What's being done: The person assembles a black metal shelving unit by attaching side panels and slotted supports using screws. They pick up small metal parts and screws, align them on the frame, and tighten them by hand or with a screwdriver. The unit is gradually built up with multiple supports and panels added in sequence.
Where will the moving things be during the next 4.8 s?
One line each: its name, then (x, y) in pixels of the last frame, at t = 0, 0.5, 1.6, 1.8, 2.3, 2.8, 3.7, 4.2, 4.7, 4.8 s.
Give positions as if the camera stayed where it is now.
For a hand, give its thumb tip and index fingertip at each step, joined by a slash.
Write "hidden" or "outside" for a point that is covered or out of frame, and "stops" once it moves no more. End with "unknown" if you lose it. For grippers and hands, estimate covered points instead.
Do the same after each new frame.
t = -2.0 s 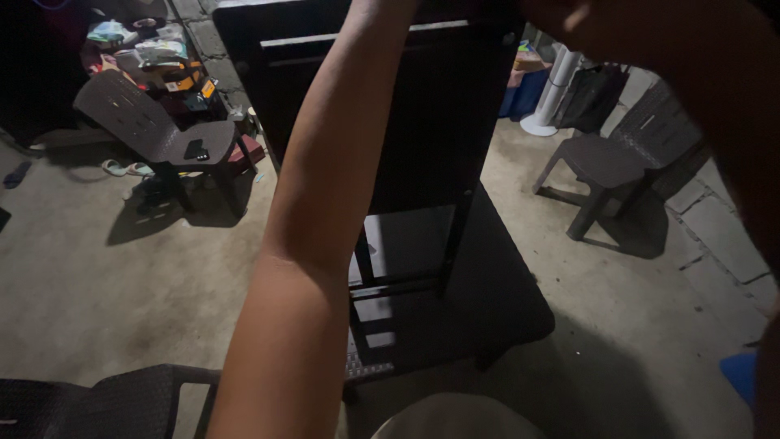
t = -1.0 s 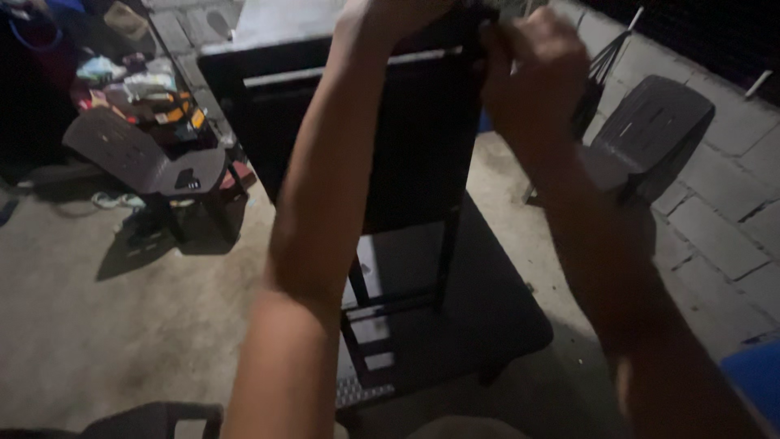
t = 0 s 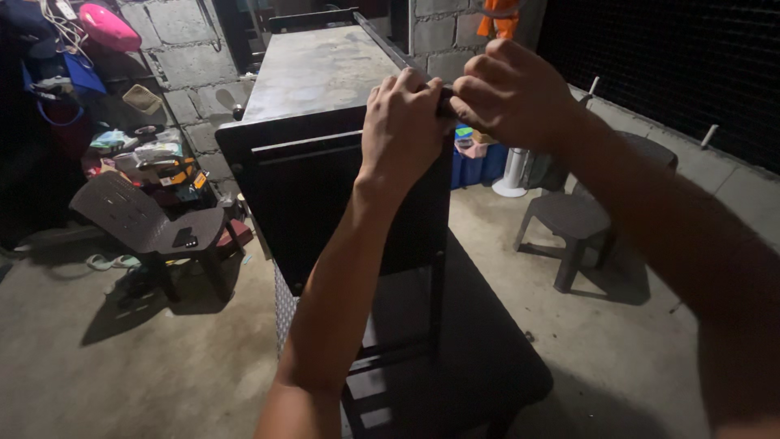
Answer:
small silver Allen key: hidden hidden (447, 105) (448, 106) hidden hidden hidden outside (248, 416) (252, 398)
left hand: (451, 117)/(441, 87) (449, 111)/(440, 85) (436, 115)/(433, 82) (429, 117)/(434, 80) (407, 290)/(403, 287) outside outside outside (239, 415)/(243, 416) (242, 397)/(246, 398)
right hand: (458, 110)/(453, 98) (465, 102)/(463, 96) (446, 106)/(449, 108) (442, 108)/(451, 112) (423, 278)/(419, 270) (416, 435)/(413, 437) outside outside (244, 423)/(247, 410) (250, 402)/(253, 389)

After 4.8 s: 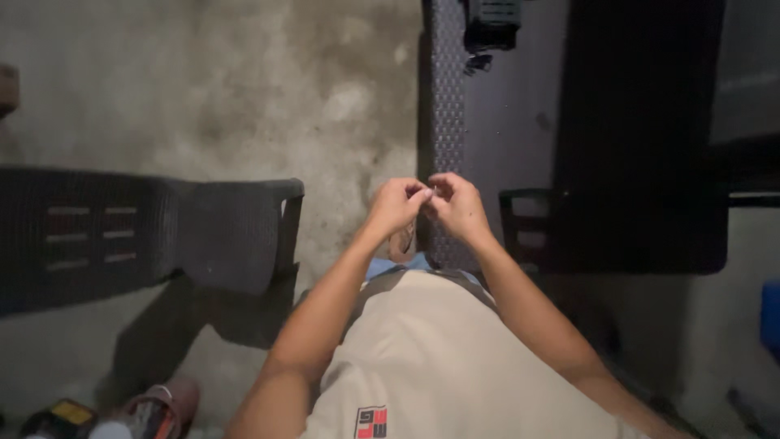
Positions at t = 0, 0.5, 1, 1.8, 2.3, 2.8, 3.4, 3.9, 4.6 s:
black slotted utensil holder: (492, 27) (492, 27) (492, 27) (492, 27) (492, 27) (497, 27) (488, 27) outside outside
small silver Allen key: (434, 191) (445, 117) (456, 113) (475, 90) hidden hidden hidden hidden (471, 100)
left hand: (428, 191)/(427, 190) (440, 126)/(440, 116) (443, 87)/(445, 83) (460, 42)/(463, 38) (466, 18)/(472, 5) (460, 4)/outside outside outside outside
right hand: (430, 194)/(432, 179) (443, 127)/(450, 128) (453, 111)/(459, 119) (471, 87)/(480, 91) (464, 27)/(491, 12) (467, 28)/(481, 23) (496, 15)/(497, 21) outside outside

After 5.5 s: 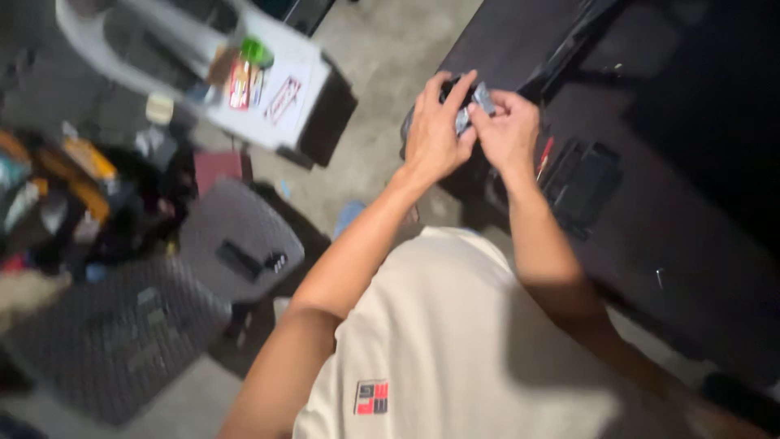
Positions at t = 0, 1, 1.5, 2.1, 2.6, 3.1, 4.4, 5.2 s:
black slotted utensil holder: (467, 102) (533, 27) outside outside outside outside outside outside
left hand: (472, 134)/(472, 78) (505, 45)/outside (547, 1)/outside outside outside outside outside outside
right hand: (475, 113)/(487, 103) (525, 45)/(537, 52) (568, 7)/(590, 17) outside/(586, 4) outside outside outside outside

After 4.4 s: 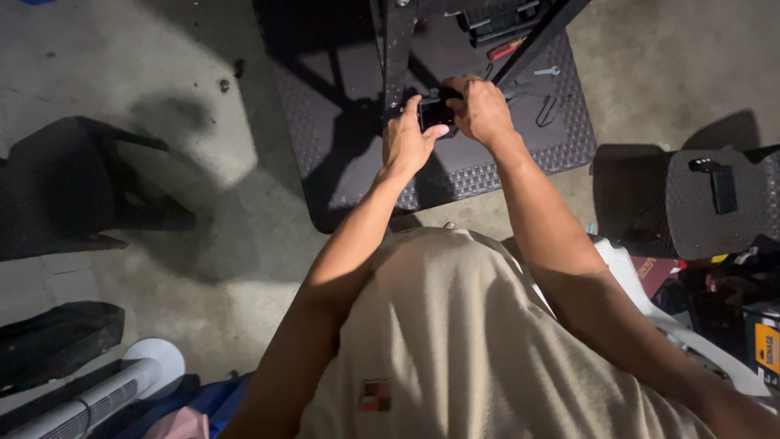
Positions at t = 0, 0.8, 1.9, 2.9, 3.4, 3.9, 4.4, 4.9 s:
black slotted utensil holder: (436, 112) (432, 122) (454, 92) (391, 139) (311, 127) (301, 83) (297, 41) outside
left hand: (445, 128)/(417, 94) (443, 137)/(411, 101) (444, 117)/(426, 77) (391, 155)/(364, 129) (315, 159)/(288, 125) (288, 106)/(278, 58) (279, 61)/(288, 9) (302, 20)/outside
right hand: (452, 103)/(446, 83) (449, 113)/(443, 94) (443, 115)/(478, 52) (381, 159)/(405, 104) (306, 155)/(330, 97) (305, 120)/(314, 51) (299, 91)/(318, 20) (297, 35)/(303, 9)

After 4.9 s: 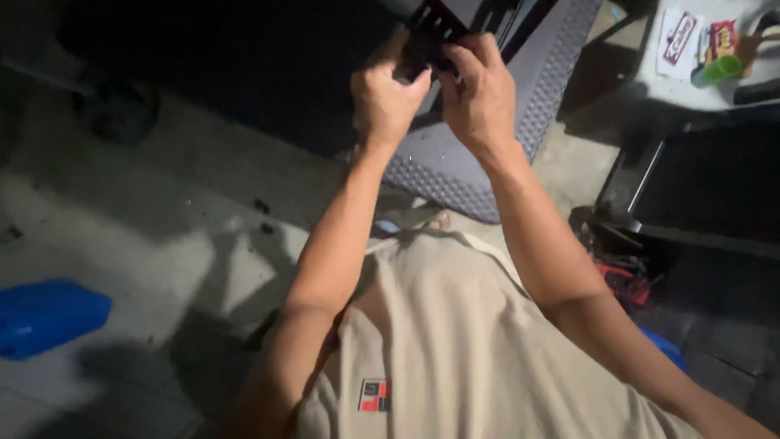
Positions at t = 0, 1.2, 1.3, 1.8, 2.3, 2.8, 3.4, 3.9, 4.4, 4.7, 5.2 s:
black slotted utensil holder: (433, 34) (455, 9) (455, 10) (458, 13) (454, 19) (456, 16) (455, 15) (462, 31) stops
left hand: (430, 67)/(411, 35) (429, 41)/(440, 5) (431, 33)/outside (430, 35)/(443, 8) (427, 32)/(441, 13) (430, 28)/(444, 9) (430, 34)/(444, 24) (439, 89)/(435, 85) (512, 167)/(507, 154) (554, 178)/(551, 154) (606, 130)/(599, 105)
right hand: (447, 77)/(449, 49) (465, 34)/(457, 8) (464, 31)/(457, 8) (447, 44)/(453, 8) (451, 41)/(456, 11) (453, 36)/(453, 16) (447, 42)/(451, 20) (455, 88)/(463, 80) (539, 179)/(547, 174) (578, 178)/(585, 168) (620, 130)/(629, 115)

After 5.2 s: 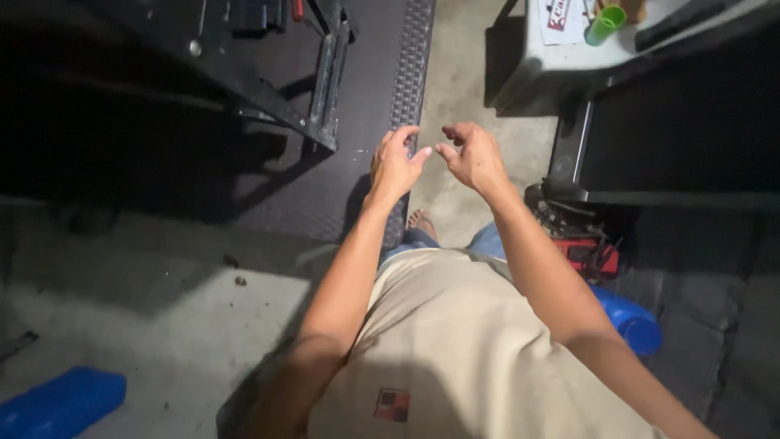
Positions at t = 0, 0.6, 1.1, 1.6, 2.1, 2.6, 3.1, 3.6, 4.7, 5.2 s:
left hand: (430, 148)/(416, 125) (440, 46)/(420, 30) outside outside outside outside outside outside outside outside
right hand: (440, 145)/(447, 128) (452, 14)/outside outside outside outside outside outside outside outside outside

